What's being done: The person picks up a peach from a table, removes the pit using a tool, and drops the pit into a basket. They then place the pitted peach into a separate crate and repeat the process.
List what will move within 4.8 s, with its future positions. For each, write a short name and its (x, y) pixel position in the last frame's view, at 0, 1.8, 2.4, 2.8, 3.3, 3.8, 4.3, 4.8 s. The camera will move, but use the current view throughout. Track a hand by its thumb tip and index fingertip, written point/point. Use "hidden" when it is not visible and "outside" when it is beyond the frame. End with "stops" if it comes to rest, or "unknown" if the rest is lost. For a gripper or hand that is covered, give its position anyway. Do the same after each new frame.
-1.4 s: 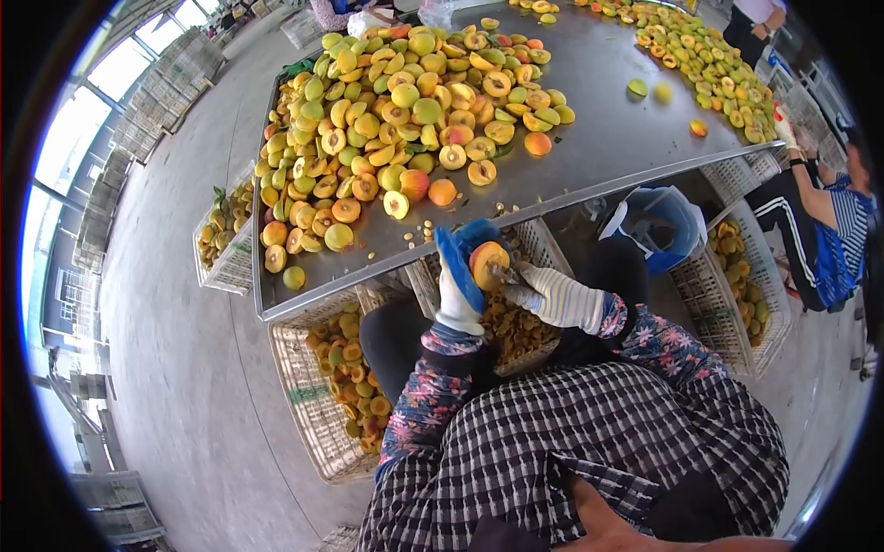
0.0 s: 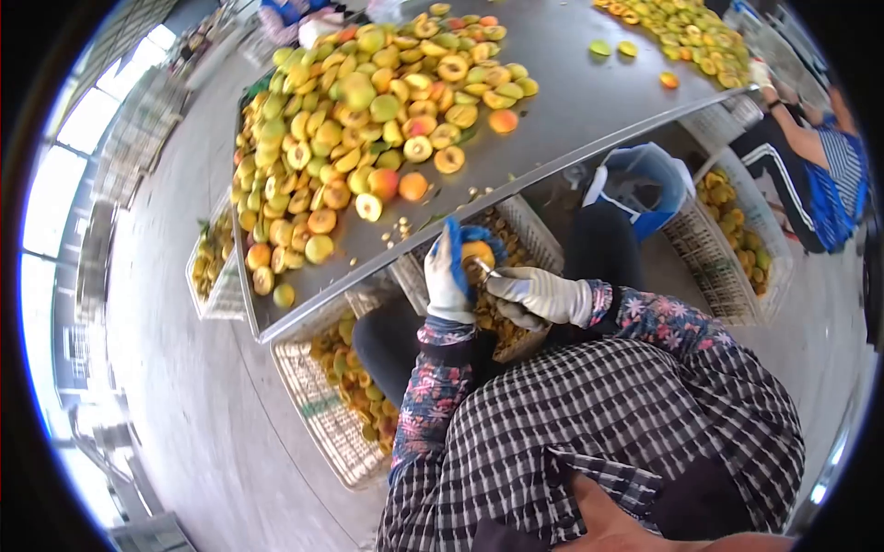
metal pitting tool: (488, 270) (504, 287) (509, 294) (492, 263) (486, 260) (491, 263) (492, 276) (483, 268)
yellow-green peach half: (369, 207) (369, 207) (401, 226) (429, 242) (470, 251) (472, 254) (478, 264) (473, 255)
left hand: (446, 225)/(474, 235) (297, 304)/(286, 306) (388, 214)/(372, 207) (409, 224)/(418, 215) (423, 228)/(460, 219) (432, 227)/(468, 226) (458, 234)/(483, 240) (438, 228)/(472, 228)
right hand: (488, 278)/(504, 304) (521, 310)/(503, 294) (517, 308)/(502, 283) (506, 269)/(499, 270) (497, 277)/(508, 264) (501, 282)/(510, 266) (500, 292)/(500, 281) (492, 278)/(490, 302)

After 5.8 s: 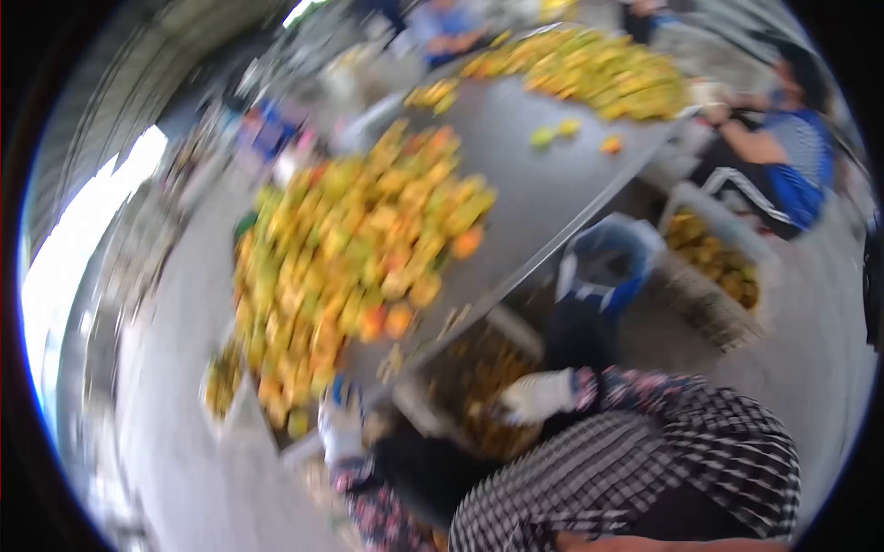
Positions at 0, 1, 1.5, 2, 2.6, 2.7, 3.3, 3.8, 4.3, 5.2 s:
metal pitting tool: (486, 410) (485, 384) (455, 368) (463, 364) (465, 365) (462, 368) (470, 382) (471, 389) (468, 384) (466, 391)
orange peach half: (399, 320) (394, 347) (436, 369) (435, 364) (430, 367) (436, 371) (454, 380) (454, 384) (448, 375) (444, 393)
left hand: (356, 393)/(342, 383) (371, 348)/(386, 331) (399, 359)/(434, 342) (404, 357)/(431, 343) (399, 364)/(422, 346) (406, 363)/(431, 347) (418, 369)/(459, 361) (433, 367)/(456, 379) (430, 367)/(442, 361) (404, 378)/(436, 376)
right hand: (496, 424)/(498, 415) (494, 398)/(490, 388) (466, 385)/(472, 367) (474, 384)/(480, 368) (477, 381)/(484, 374) (477, 385)/(484, 371) (479, 387)/(488, 377) (481, 402)/(469, 384) (467, 394)/(461, 387) (477, 401)/(479, 383)

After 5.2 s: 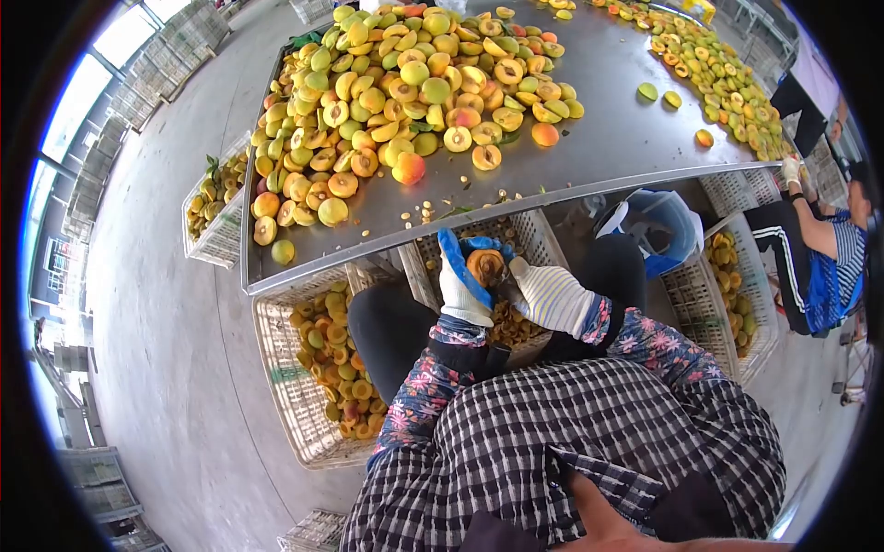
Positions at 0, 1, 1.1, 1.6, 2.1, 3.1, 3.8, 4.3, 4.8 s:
metal pitting tool: (500, 276) (501, 288) (498, 288) (498, 285) (499, 280) (503, 282) (507, 289) (524, 303) (519, 295)
left hand: (444, 232)/(480, 244) (457, 229)/(502, 258) (460, 229)/(503, 263) (445, 230)/(495, 253) (459, 227)/(502, 255) (455, 224)/(503, 260) (451, 224)/(490, 254) (317, 247)/(308, 251) (434, 178)/(419, 151)
right hand: (508, 291)/(517, 273) (506, 304)/(508, 288) (505, 304)/(502, 298) (501, 294)/(496, 294) (506, 294)/(499, 306) (506, 291)/(516, 317) (520, 299)/(519, 326) (531, 319)/(527, 294) (533, 316)/(522, 291)

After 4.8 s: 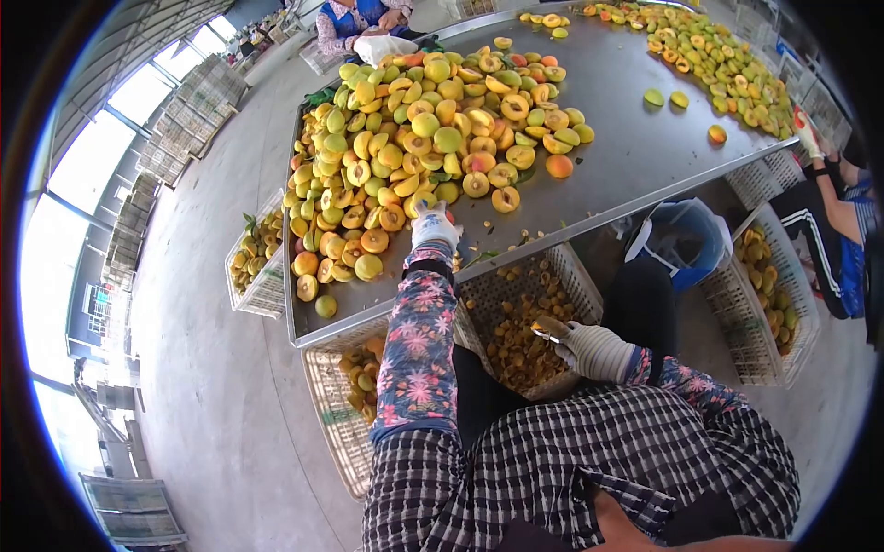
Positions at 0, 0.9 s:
metal pitting tool: (547, 333) (525, 295)
red-blushed peach half: (446, 217) (506, 285)
left hand: (458, 227)/(440, 202) (472, 271)/(497, 254)
right hand: (562, 351)/(550, 328) (534, 312)/(535, 295)

